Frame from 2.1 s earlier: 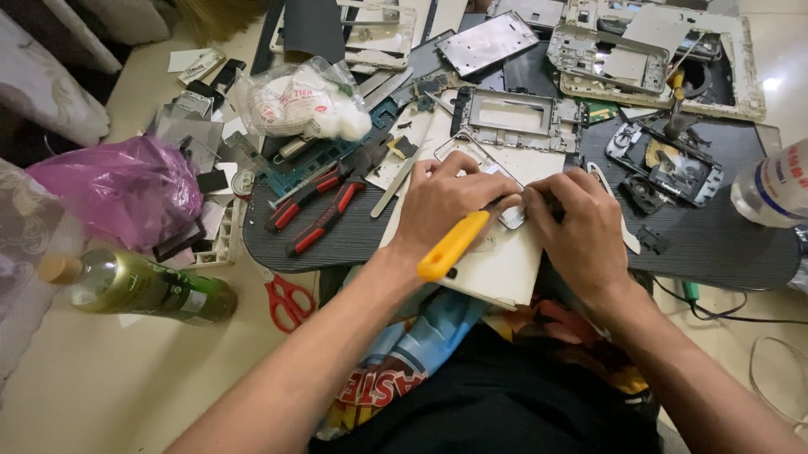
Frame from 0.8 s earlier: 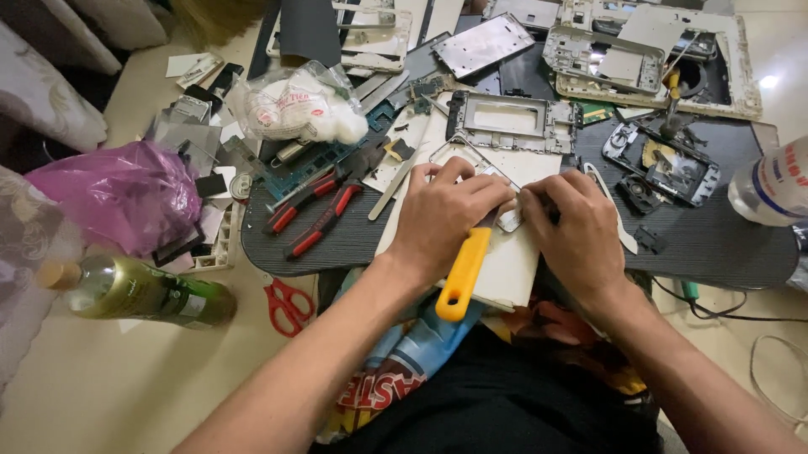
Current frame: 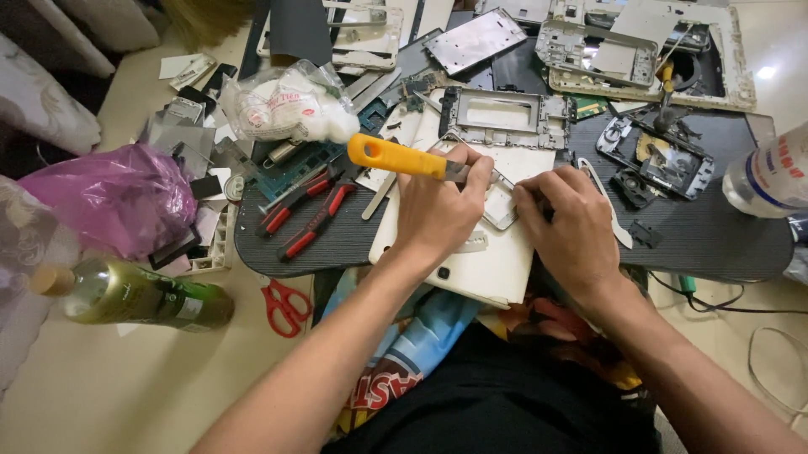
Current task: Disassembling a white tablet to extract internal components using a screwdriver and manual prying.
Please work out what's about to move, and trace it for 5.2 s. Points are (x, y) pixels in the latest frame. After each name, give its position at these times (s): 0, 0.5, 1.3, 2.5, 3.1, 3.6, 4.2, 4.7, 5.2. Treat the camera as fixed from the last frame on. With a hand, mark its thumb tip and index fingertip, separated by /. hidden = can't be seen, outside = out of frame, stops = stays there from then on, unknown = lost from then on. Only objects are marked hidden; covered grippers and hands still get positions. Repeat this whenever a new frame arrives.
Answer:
right hand: (521, 188)/(521, 188) (520, 190)/(522, 189) (520, 189)/(522, 187) (521, 188)/(523, 188) (519, 188)/(524, 186) (507, 183)/(504, 174) (510, 179)/(511, 176) (559, 168)/(557, 167) (504, 209)/(525, 189)

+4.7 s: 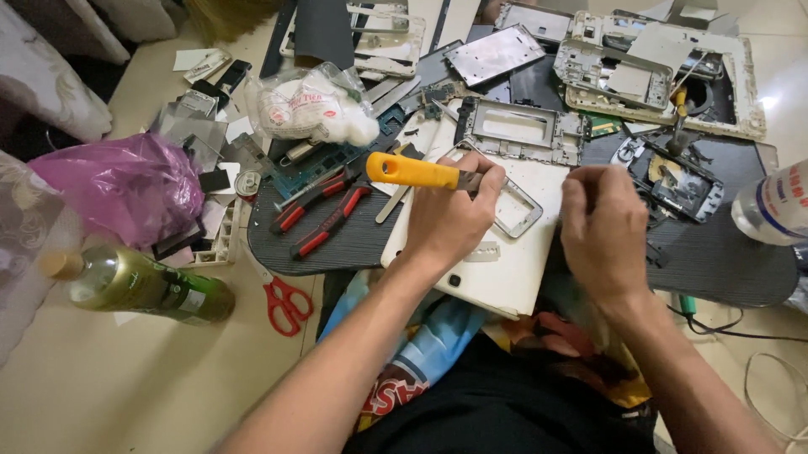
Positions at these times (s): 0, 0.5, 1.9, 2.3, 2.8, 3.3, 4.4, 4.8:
yellow-handled knife: (446, 177) (445, 176) (456, 184) (373, 168) (346, 151) stops
thin silver phone frame: (502, 195) (506, 193) (509, 192) (486, 192) stops
slim silver pointed pry stick: hidden hidden hidden (445, 237) (445, 237) (445, 237) (417, 204) (418, 212)
left hand: (499, 168)/(495, 179) (503, 166)/(497, 181) (511, 173)/(504, 187) (453, 128)/(457, 141) (403, 112)/(418, 153) (438, 161)/(439, 176) (497, 259)/(471, 235) (470, 249)/(462, 245)
right hand: (575, 183)/(572, 181) (519, 220)/(540, 202) (517, 215)/(535, 196) (511, 196)/(511, 172) (508, 183)/(509, 183) (541, 170)/(547, 175) (516, 222)/(539, 192) (488, 248)/(526, 198)

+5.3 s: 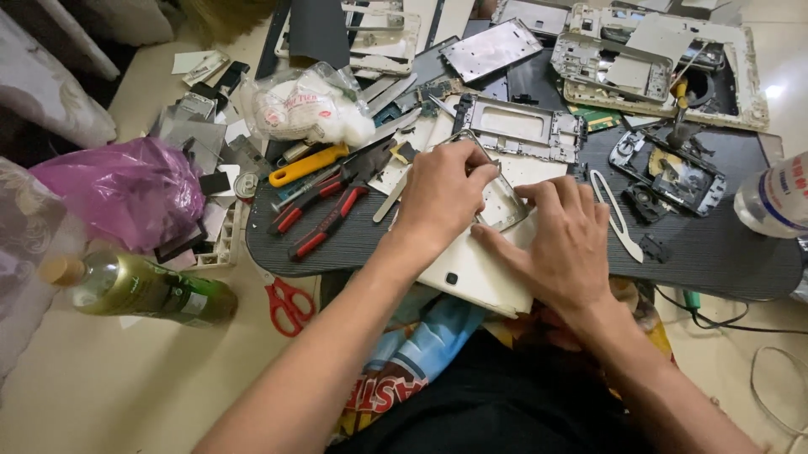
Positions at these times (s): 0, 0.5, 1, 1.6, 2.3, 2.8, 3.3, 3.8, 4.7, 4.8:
right hand: (473, 231)/(525, 194) (484, 228)/(516, 193) (486, 226)/(515, 194) (485, 224)/(514, 192) (488, 225)/(514, 193) (484, 226)/(513, 193) (487, 224)/(513, 194) stops

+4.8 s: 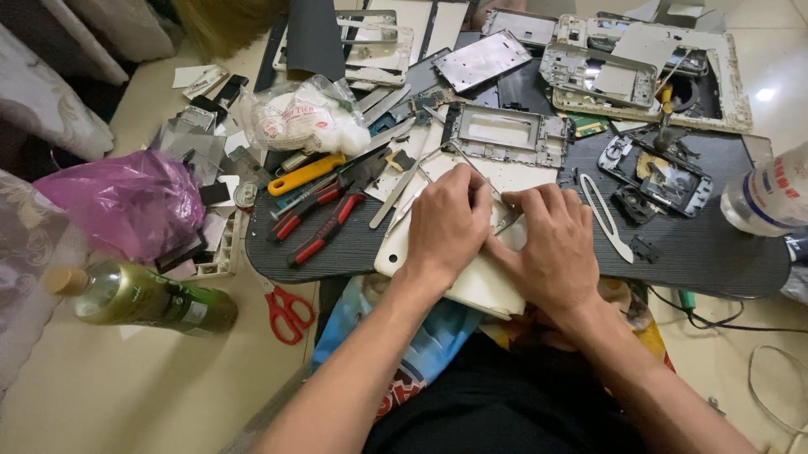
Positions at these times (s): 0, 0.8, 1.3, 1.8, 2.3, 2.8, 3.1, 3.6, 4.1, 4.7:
left hand: (484, 187)/(481, 194) (487, 189)/(482, 195) (489, 191)/(484, 196) (492, 192)/(488, 201) (492, 188)/(485, 194) (482, 181)/(479, 188) (485, 189)/(485, 198) (486, 194)/(486, 199) (493, 194)/(492, 200) (498, 198)/(496, 200)
right hand: (485, 228)/(508, 198) (485, 229)/(507, 197) (482, 231)/(507, 198) (487, 230)/(507, 196) (482, 229)/(506, 197) (497, 211)/(505, 189) (496, 209)/(522, 179) (500, 209)/(519, 188) stops

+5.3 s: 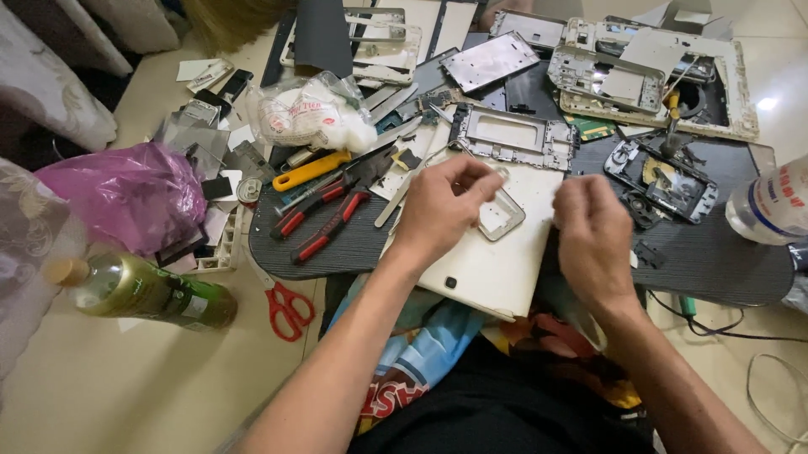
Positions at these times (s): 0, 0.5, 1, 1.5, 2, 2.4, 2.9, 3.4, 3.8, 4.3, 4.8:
double-edged razor blade: (501, 174) (478, 165) (492, 181) hidden hidden hidden hidden (429, 187) (440, 208) hidden hidden
small flat metal scraper: hidden hidden hidden hidden hidden hidden hidden hidden hidden (444, 160) (497, 196)
left hand: (505, 180)/(498, 184) (478, 174)/(479, 185) (495, 186)/(484, 198) (491, 188)/(485, 199) (490, 183)/(486, 194) (492, 184)/(486, 195) (494, 189)/(487, 199) (442, 190)/(428, 191) (401, 161)/(406, 145) (456, 164)/(454, 151) (492, 172)/(493, 169)
right hand: (566, 187)/(550, 199) (479, 229)/(517, 195) (483, 228)/(515, 200) (483, 234)/(512, 200) (484, 231)/(512, 197) (482, 230)/(511, 196) (482, 230)/(511, 197) (484, 232)/(505, 192) (479, 247)/(512, 201) (470, 241)/(517, 205) (473, 237)/(514, 213)

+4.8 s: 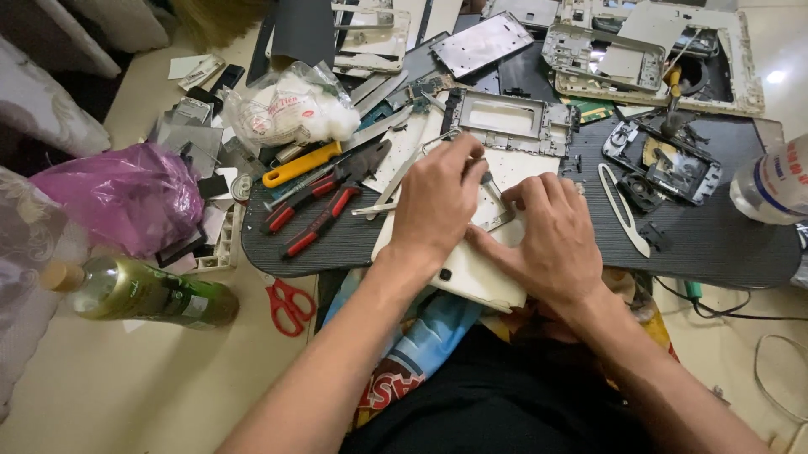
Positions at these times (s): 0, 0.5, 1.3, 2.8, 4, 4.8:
small flat metal scraper: (489, 184) (492, 194) (491, 175) (480, 161) (495, 188) (502, 189)
left hand: (483, 159)/(485, 156) (491, 179)/(489, 171) (474, 165)/(482, 172) (469, 167)/(474, 164) (469, 174)/(485, 183) (491, 183)/(492, 190)

